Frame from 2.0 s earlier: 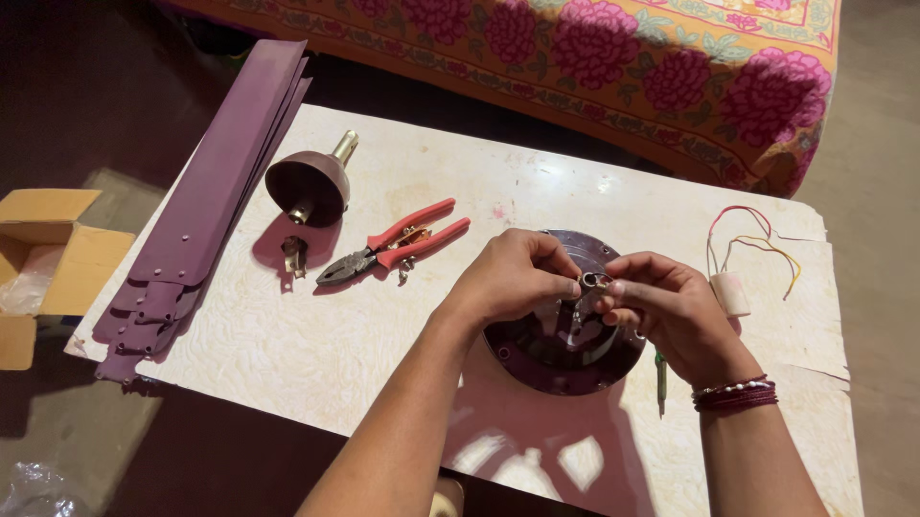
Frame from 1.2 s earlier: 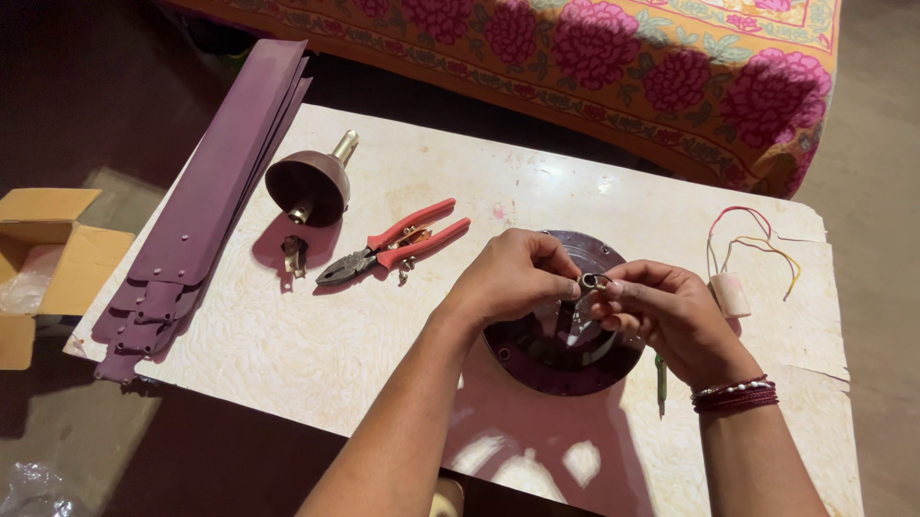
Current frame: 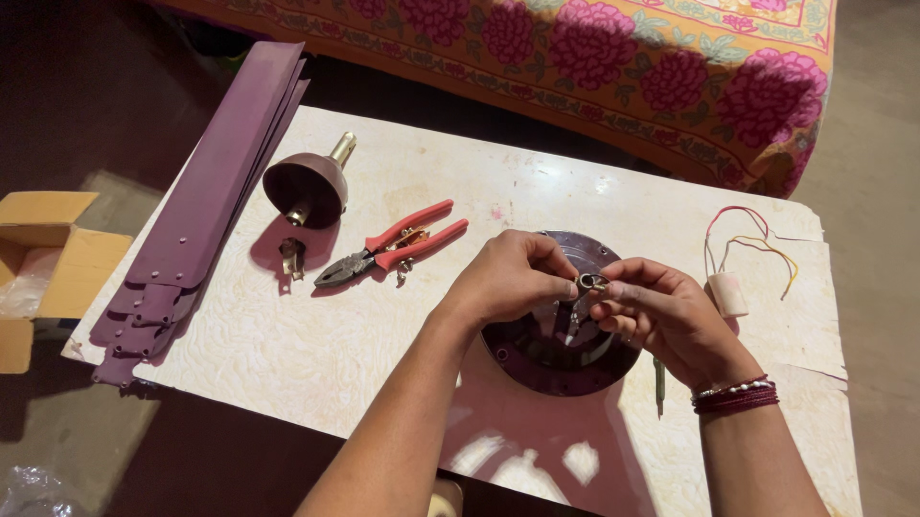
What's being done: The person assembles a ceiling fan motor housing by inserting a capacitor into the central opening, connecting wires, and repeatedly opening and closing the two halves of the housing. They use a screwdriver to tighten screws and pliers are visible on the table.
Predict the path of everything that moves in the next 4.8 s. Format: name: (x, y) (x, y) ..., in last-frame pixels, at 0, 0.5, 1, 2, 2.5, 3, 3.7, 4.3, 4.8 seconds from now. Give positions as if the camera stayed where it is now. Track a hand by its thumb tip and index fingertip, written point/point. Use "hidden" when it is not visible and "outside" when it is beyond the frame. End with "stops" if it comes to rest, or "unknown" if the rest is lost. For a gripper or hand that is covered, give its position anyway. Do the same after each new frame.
small brass bolt: (589, 287) (592, 285) (576, 284) (569, 282) (574, 282) (617, 237) (769, 308) (754, 319) (750, 315)
left hand: (571, 292)/(569, 283) (571, 295)/(573, 271) (568, 297)/(573, 278) (567, 294)/(569, 282) (570, 278)/(559, 285) (606, 229)/(594, 247) (602, 253)/(562, 199) (578, 226)/(554, 202) (586, 231)/(575, 237)
right hand: (620, 283)/(605, 276) (620, 282)/(604, 283) (612, 288)/(600, 284) (603, 289)/(595, 286) (604, 287)/(597, 286) (646, 255)/(632, 232) (776, 312)/(777, 306) (780, 334)/(762, 312) (771, 326)/(766, 307)

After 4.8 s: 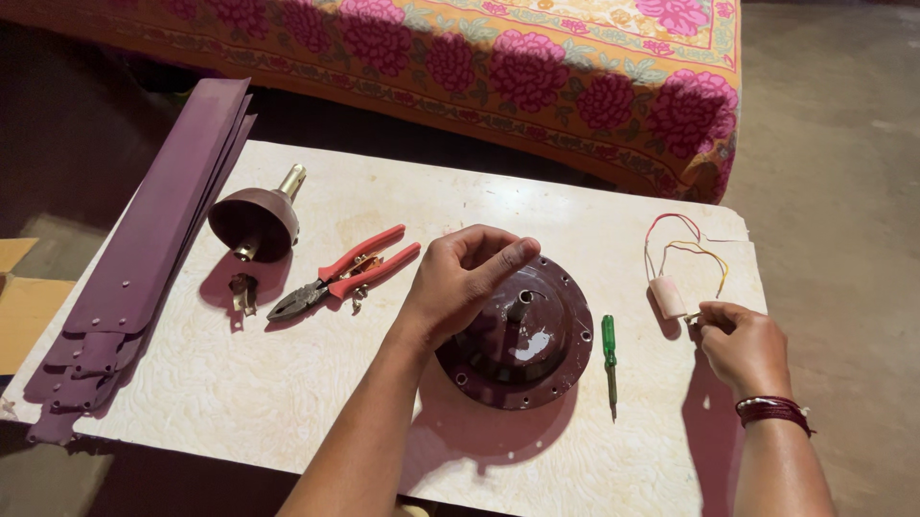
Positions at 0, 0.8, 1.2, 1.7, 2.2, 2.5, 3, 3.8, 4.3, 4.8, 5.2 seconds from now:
maroon motor housing half with shaft and stator: (515, 333) (517, 330) (514, 331) (518, 329) (519, 312) (497, 275) (472, 246) (466, 253) (480, 274) stops
maroon motor housing half with silver interior: hidden hidden hidden hidden (513, 354) (513, 354) (513, 334) (563, 330) stops
left hand: (531, 248)/(524, 254) (531, 326)/(525, 292) (531, 316)/(523, 297) (536, 312)/(531, 292) (540, 275)/(524, 253) (465, 220)/(472, 216) (402, 204)/(424, 213) (433, 227)/(473, 209) (446, 236)/(486, 220) (457, 237)/(498, 222) (459, 243)/(499, 230)
right hand: (710, 327)/(706, 309) (554, 313)/(550, 281) (565, 296)/(564, 278) (562, 302)/(567, 276) (586, 270)/(582, 260) (611, 280)/(597, 272) (586, 303)/(579, 285) (649, 273)/(648, 266) (524, 300)/(543, 272) (525, 302)/(533, 287) (526, 300)/(539, 293)

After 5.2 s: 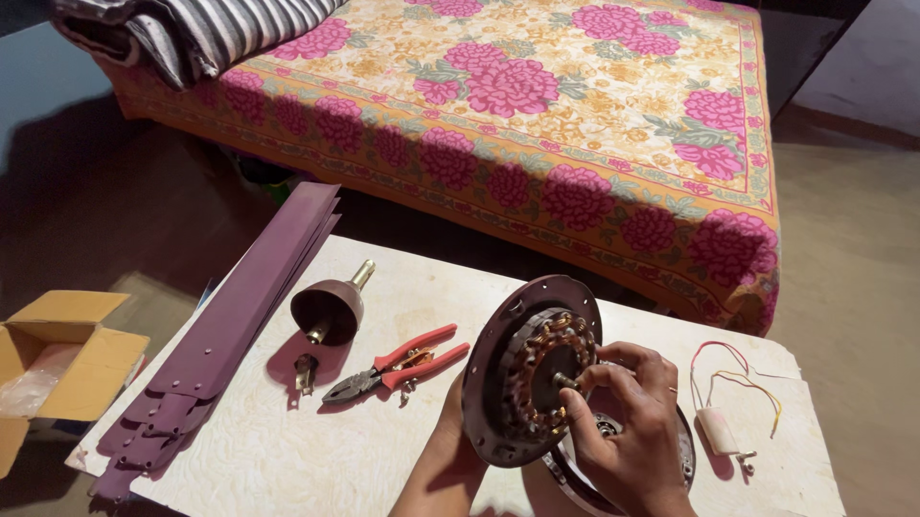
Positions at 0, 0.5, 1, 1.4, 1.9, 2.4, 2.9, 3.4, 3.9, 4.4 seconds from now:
maroon motor housing half with shaft and stator: (530, 371) (532, 366) (502, 347) (493, 343) (505, 354) (537, 433) stops
maroon motor housing half with silver interior: (615, 437) (615, 437) (615, 431) (616, 426) (649, 382) (642, 369) stops
left hand: (507, 335)/(543, 325) (507, 336)/(545, 331) (483, 307)/(511, 296) (482, 307)/(506, 298) (491, 318)/(505, 312) (540, 411)/(535, 401) (530, 417)/(540, 393) (540, 408)/(546, 387) (550, 406)/(555, 384) (548, 390)/(557, 377)
right hand: (569, 396)/(582, 390) (572, 392)/(584, 395) (550, 506)/(585, 429) outside/(589, 419) (601, 443)/(619, 387) (666, 367)/(667, 355) (544, 395)/(546, 382) (563, 387)/(555, 385) (566, 386)/(556, 379) (561, 381)/(556, 370)

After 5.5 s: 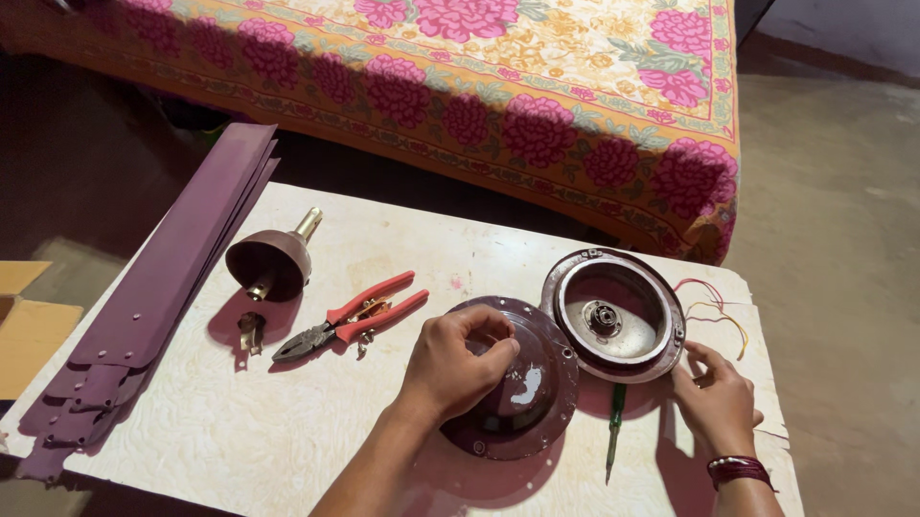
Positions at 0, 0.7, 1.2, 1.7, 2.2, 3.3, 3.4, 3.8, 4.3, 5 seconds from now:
white capacitor with red and yellow wires: hidden (638, 305) (633, 334) (700, 311) (681, 308) (640, 300) (638, 301) (650, 310) (655, 318) (623, 320)
left hand: (510, 342)/(507, 335) (569, 315)/(568, 314) (523, 292)/(526, 296) (519, 335)/(518, 334) (519, 336)/(509, 341) (504, 311)/(497, 332) (491, 298)/(498, 309) (490, 303)/(510, 303) (517, 349)/(511, 347) (537, 353)/(535, 347)
right hand: (671, 365)/(687, 349) (667, 322)/(653, 291) (678, 339)/(654, 312) (740, 307)/(717, 278) (713, 304)/(685, 283) (673, 302)/(638, 290) (668, 303)/(635, 293) (676, 310)/(644, 305) (681, 319)/(652, 309) (646, 330)/(632, 311)

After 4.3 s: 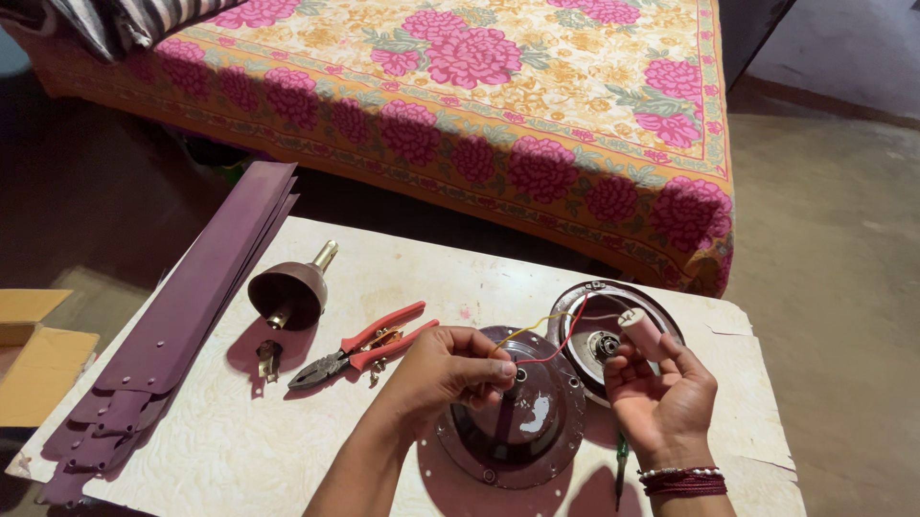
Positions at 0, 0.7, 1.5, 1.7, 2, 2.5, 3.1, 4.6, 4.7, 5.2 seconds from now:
white capacitor with red and yellow wires: (643, 335) (610, 337) (547, 392) (550, 398) (553, 408) (559, 424) (553, 425) (576, 397) (574, 398) (585, 388)
left hand: (510, 366)/(505, 364) (527, 369)/(527, 363) (527, 375)/(515, 362) (525, 368)/(518, 353) (506, 358)/(506, 345) (503, 361)/(503, 358) (505, 366)/(502, 363) (529, 387)/(525, 327) (523, 374)/(519, 365) (497, 350)/(501, 342)
right hand: (667, 336)/(641, 327) (632, 347)/(619, 329) (534, 409)/(531, 369) (535, 382)/(533, 362) (536, 378)/(539, 362) (531, 385)/(533, 384) (523, 381)/(529, 385) (579, 332)/(574, 327) (579, 332)/(573, 330) (595, 325)/(591, 323)

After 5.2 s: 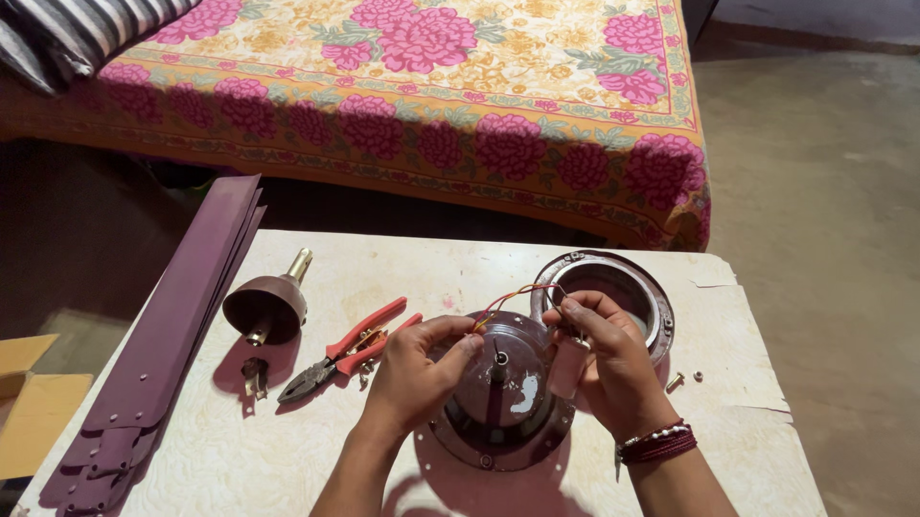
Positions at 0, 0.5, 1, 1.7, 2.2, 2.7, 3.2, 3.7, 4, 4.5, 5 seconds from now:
white capacitor with red and yellow wires: (566, 368) (563, 369) (548, 393) (546, 404) (554, 403) (557, 399) (551, 401) (544, 402) (547, 400) (556, 418) (551, 414)
left hand: (474, 341)/(479, 332) (474, 353)/(494, 349) (467, 340)/(483, 326) (477, 348)/(488, 337) (484, 362)/(486, 354) (479, 362)/(497, 340) (479, 366)/(495, 340) (487, 356)/(483, 334) (481, 363)/(493, 345) (489, 365)/(490, 353) (491, 365)/(494, 344)
right hand: (570, 304)/(566, 302) (567, 307)/(565, 305) (524, 337)/(528, 323) (510, 351)/(500, 344) (525, 359)/(516, 332) (529, 340)/(526, 327) (516, 347)/(515, 332) (521, 341)/(505, 329) (527, 332)/(509, 334) (514, 379)/(505, 360) (511, 370)/(499, 359)

